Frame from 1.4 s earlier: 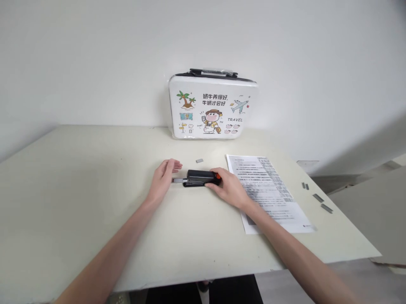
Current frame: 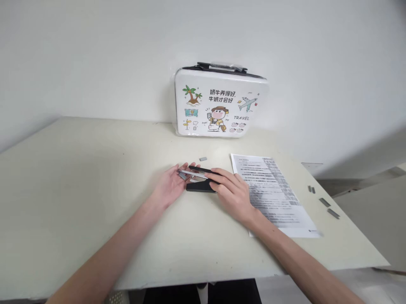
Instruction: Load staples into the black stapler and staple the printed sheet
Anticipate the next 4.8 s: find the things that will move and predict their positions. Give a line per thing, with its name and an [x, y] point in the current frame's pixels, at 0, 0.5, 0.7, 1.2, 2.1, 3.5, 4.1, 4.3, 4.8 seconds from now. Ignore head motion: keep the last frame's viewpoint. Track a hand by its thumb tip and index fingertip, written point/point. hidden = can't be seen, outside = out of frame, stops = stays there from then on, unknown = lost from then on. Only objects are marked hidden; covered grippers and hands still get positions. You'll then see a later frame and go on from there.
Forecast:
black stapler with orange button: [204, 180] [212, 172] [214, 171] [213, 172] [198, 165] [188, 154] stops
printed paper sheet: [269, 192] [269, 192] [269, 192] [269, 192] [269, 192] [269, 192] [269, 192] [266, 191] [230, 241]
short strip of staples: [183, 176] [175, 173] hidden hidden hidden [282, 186] [315, 196] stops
left hand: [181, 166]/[188, 165] [178, 162]/[182, 162] [179, 168]/[185, 161] [191, 174]/[200, 168] [177, 163]/[177, 164] [201, 168]/[215, 182] [192, 172]/[202, 178] [193, 191]/[198, 196] [208, 236]/[208, 214]
right hand: [215, 186]/[210, 193] [227, 180]/[220, 181] [229, 179]/[222, 178] [228, 180]/[221, 177] [201, 170]/[206, 166] [278, 191]/[277, 183] [311, 200]/[308, 186] [288, 215]/[281, 197] [256, 276]/[246, 243]

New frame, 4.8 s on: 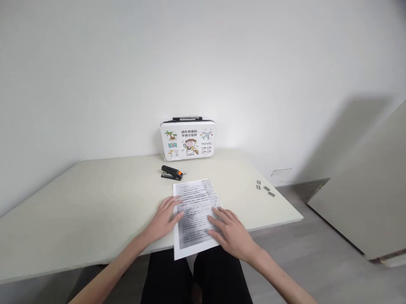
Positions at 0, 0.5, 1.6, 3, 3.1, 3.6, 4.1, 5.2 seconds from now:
black stapler with orange button: [172, 173] [172, 173] [172, 173] [210, 196] [214, 198] stops
printed paper sheet: [196, 215] [162, 220] [157, 216] [161, 209] stops
left hand: [183, 213]/[184, 204] [152, 217]/[154, 204] [145, 207]/[146, 200] [208, 197]/[207, 195] [213, 200]/[211, 197] [207, 207]/[205, 199] [204, 206]/[201, 203] [185, 177]/[184, 173]
right hand: [211, 232]/[207, 217] [219, 207]/[213, 201] [221, 204]/[218, 204] [226, 195]/[223, 195] [227, 194]/[223, 195] [226, 193]/[222, 196] [225, 192]/[221, 197] [220, 199]/[220, 194]

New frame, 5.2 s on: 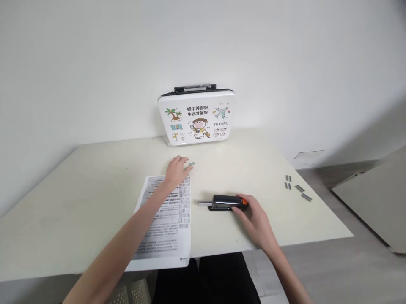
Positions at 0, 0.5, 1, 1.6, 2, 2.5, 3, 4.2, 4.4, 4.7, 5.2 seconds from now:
black stapler with orange button: [228, 203] [228, 202] [229, 203] [230, 202] [229, 206] [230, 208] [228, 209] [233, 220] [232, 222] [227, 222] [222, 223]
printed paper sheet: [162, 220] [162, 220] [162, 220] [162, 220] [162, 220] [162, 220] [162, 220] [187, 226] [187, 225] [192, 229] [181, 227]
short strip of staples: [192, 164] [195, 175] [198, 202] [205, 202] hidden hidden hidden hidden hidden hidden hidden
left hand: [191, 167]/[190, 162] [195, 177]/[197, 175] [195, 203]/[198, 204] [207, 204]/[207, 204] [199, 213]/[201, 211] [218, 217]/[214, 208] [202, 220]/[203, 206] [212, 253]/[211, 221] [219, 234]/[213, 201] [230, 235]/[224, 199] [227, 235]/[222, 200]
right hand: [236, 207]/[236, 197] [235, 206]/[237, 197] [236, 207]/[237, 198] [236, 207]/[237, 198] [235, 208]/[236, 199] [234, 210]/[235, 201] [235, 211]/[235, 202] [241, 212]/[237, 207] [233, 201]/[229, 199] [216, 203]/[214, 203] [213, 206]/[208, 202]

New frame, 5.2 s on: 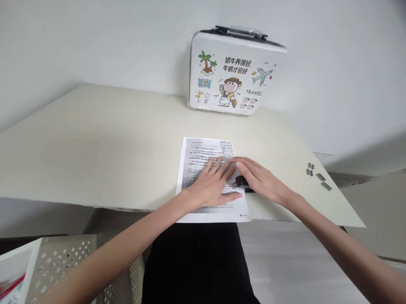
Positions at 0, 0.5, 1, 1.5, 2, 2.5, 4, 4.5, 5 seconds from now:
black stapler with orange button: [244, 182] [241, 183] [236, 183] [241, 181] [251, 181] [274, 176] [215, 136] stops
printed paper sheet: [210, 177] [210, 177] [210, 177] [210, 177] [210, 177] [216, 171] [275, 160] stops
left hand: [242, 197]/[241, 165] [243, 195]/[238, 166] [241, 193]/[237, 167] [240, 195]/[235, 166] [210, 194]/[211, 165] [192, 194]/[197, 165] [192, 120]/[193, 124] [191, 118]/[192, 123] [182, 114]/[185, 119]
right hand: [238, 164]/[227, 163] [234, 168]/[225, 164] [230, 169]/[222, 161] [236, 167]/[226, 161] [256, 188]/[256, 177] [277, 182]/[279, 176] [216, 139]/[217, 134] [231, 130]/[224, 136] [230, 130]/[224, 137]

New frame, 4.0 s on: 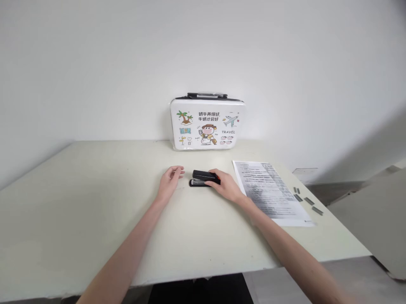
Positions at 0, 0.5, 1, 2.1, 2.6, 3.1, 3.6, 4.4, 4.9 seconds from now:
black stapler with orange button: [205, 178] [205, 177] [205, 177] [201, 180] [206, 174] [210, 171] [209, 173] [206, 171] [182, 163]
left hand: [181, 167]/[183, 169] [180, 166]/[183, 169] [172, 163]/[175, 167] [180, 172]/[186, 171] [177, 170]/[180, 169] [180, 171]/[184, 168] [192, 184]/[198, 174] [177, 170]/[170, 180] [171, 169]/[167, 176]
right hand: [207, 181]/[207, 175] [219, 171]/[213, 176] [217, 171]/[214, 177] [209, 183]/[202, 187] [218, 179]/[209, 178] [221, 178]/[217, 174] [215, 178]/[214, 174] [207, 174]/[212, 171] [185, 166]/[185, 159]

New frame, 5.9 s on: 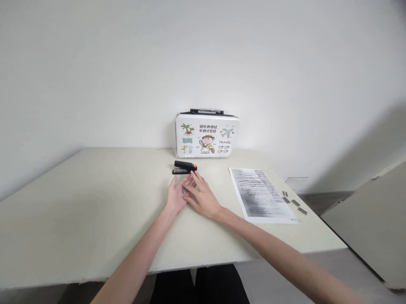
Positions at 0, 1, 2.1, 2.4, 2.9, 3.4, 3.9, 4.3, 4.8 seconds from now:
printed paper sheet: [259, 193] [259, 193] [259, 193] [259, 193] [259, 193] [258, 196] [221, 214] [194, 216] [187, 219]
short strip of staples: [185, 191] [308, 206] [306, 206] [306, 206] [308, 208] stops
left hand: [180, 175]/[191, 173] [187, 213]/[187, 217] [184, 215]/[186, 219] [186, 216]/[187, 220] [186, 218]/[187, 222] [186, 219]/[187, 222] [184, 219]/[184, 215] [172, 206]/[168, 199] [170, 202]/[165, 191]
right hand: [186, 198]/[182, 187] [295, 204]/[294, 199] [296, 206]/[297, 199] [296, 206]/[296, 199] [287, 206]/[285, 194] [254, 209]/[250, 191] [213, 234]/[211, 208] [180, 240]/[186, 211] [188, 239]/[190, 212]

